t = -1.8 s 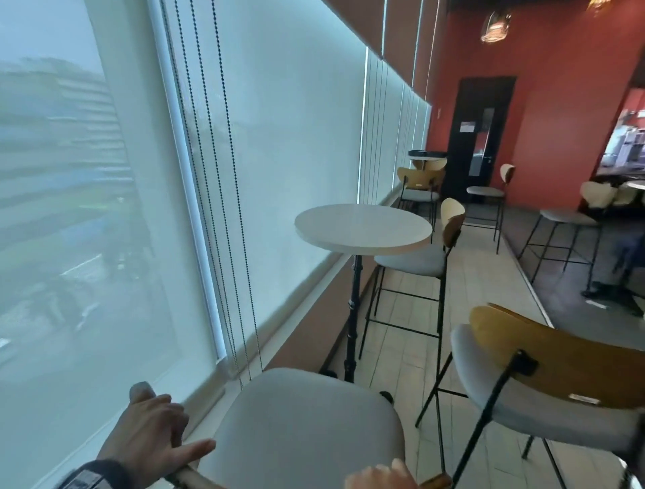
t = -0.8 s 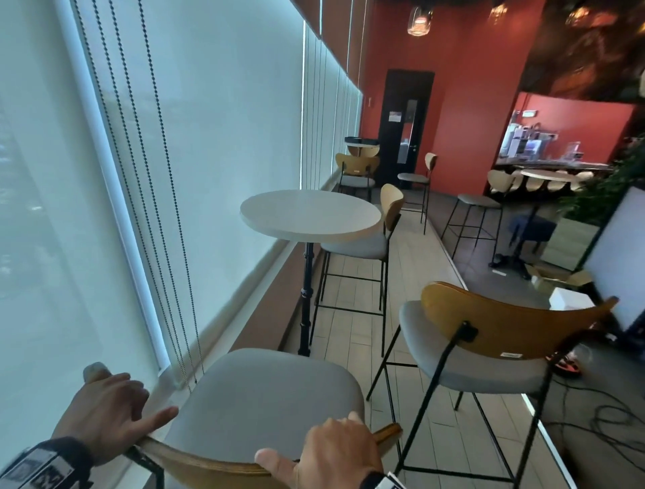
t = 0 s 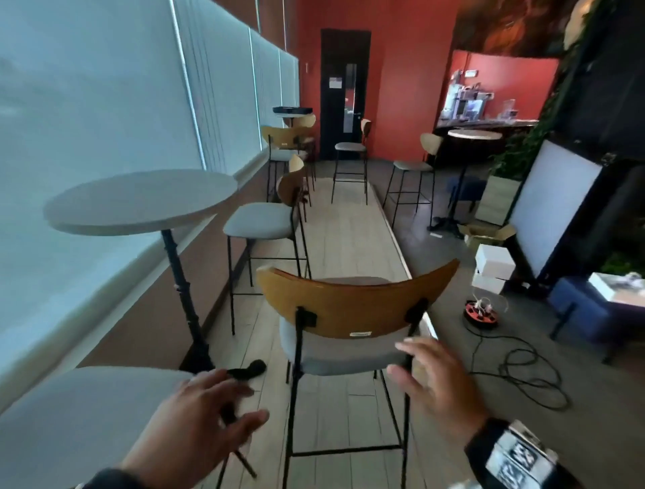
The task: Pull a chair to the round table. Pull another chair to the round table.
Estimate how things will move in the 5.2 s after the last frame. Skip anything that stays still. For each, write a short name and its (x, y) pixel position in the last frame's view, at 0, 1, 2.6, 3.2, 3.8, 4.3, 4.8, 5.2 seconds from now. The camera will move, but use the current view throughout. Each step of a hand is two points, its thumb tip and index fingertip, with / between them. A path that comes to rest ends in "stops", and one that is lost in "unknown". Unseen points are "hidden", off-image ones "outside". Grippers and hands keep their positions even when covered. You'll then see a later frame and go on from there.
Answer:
grey stool with wooden backrest: (345, 333) (353, 317) (329, 294) (323, 300) (323, 300) (317, 302) stops
left hand: (267, 422)/(262, 404) (368, 271)/(334, 296) (389, 216)/(392, 246) (383, 220)/(393, 241) (405, 210)/(398, 225) unknown
right hand: (389, 367)/(389, 350) (398, 261)/(423, 273) (385, 208)/(380, 215) (378, 211)/(376, 213) (392, 208)/(380, 206) unknown

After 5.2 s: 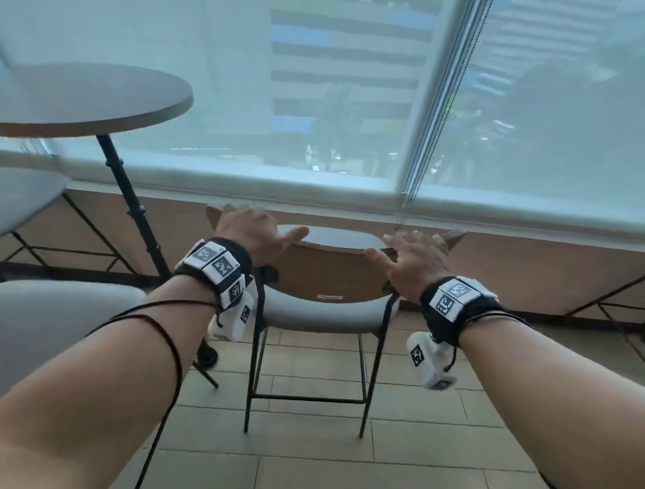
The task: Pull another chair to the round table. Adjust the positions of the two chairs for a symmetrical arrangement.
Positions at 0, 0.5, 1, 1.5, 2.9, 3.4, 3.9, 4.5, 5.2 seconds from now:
grey stool with wooden backrest: (50, 328) (50, 328) (50, 328) (50, 328) (50, 328) (50, 328) (50, 328) (24, 354) (33, 357)
grey stool with wooden backrest: (324, 282) (338, 284) (337, 277) (323, 259) hidden (317, 243) (317, 243) (315, 245) (312, 243)
left hand: (310, 228)/(268, 248) (338, 245)/(286, 267) (392, 237)/(348, 281) (404, 196)/(377, 240) unknown
right hand: (372, 246)/(387, 250) (392, 250)/(433, 274) (421, 224)/(446, 230) (408, 183)/(419, 189) unknown

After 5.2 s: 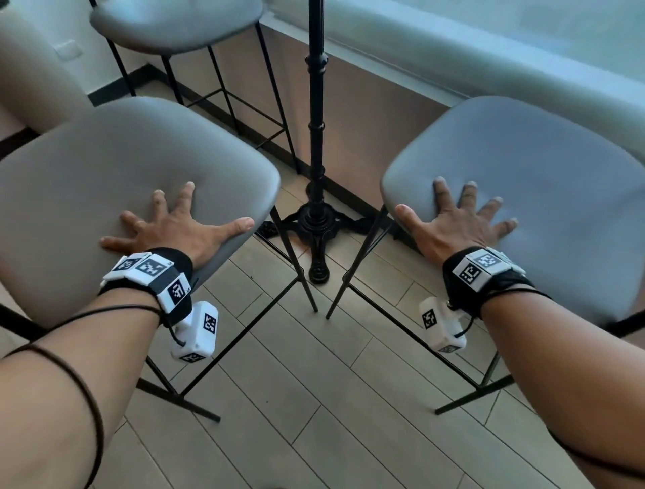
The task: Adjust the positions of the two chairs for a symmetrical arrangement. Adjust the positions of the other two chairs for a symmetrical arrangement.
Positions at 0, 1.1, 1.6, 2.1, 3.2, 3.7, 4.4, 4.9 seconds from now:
grey stool with wooden backrest: (126, 202) (129, 203) (122, 204) (141, 213) (141, 213) (141, 213) (141, 213) (155, 209)
grey stool with wooden backrest: (524, 202) (501, 195) (505, 194) (471, 166) stops
right hand: (401, 206)/(438, 183) (379, 195)/(419, 173) (384, 192)/(423, 167) unknown

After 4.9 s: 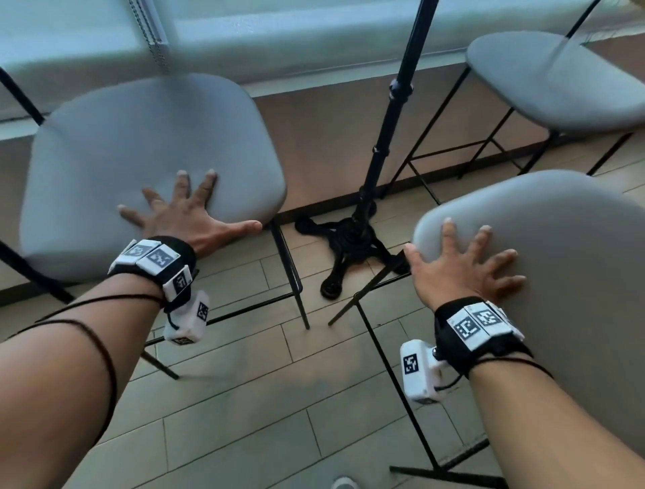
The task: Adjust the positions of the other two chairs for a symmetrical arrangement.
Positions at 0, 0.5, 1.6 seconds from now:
grey stool with wooden backrest: (151, 171) (168, 171) (193, 169)
left hand: (260, 224)/(216, 174) (281, 220)/(234, 172) (309, 216)/(261, 169)

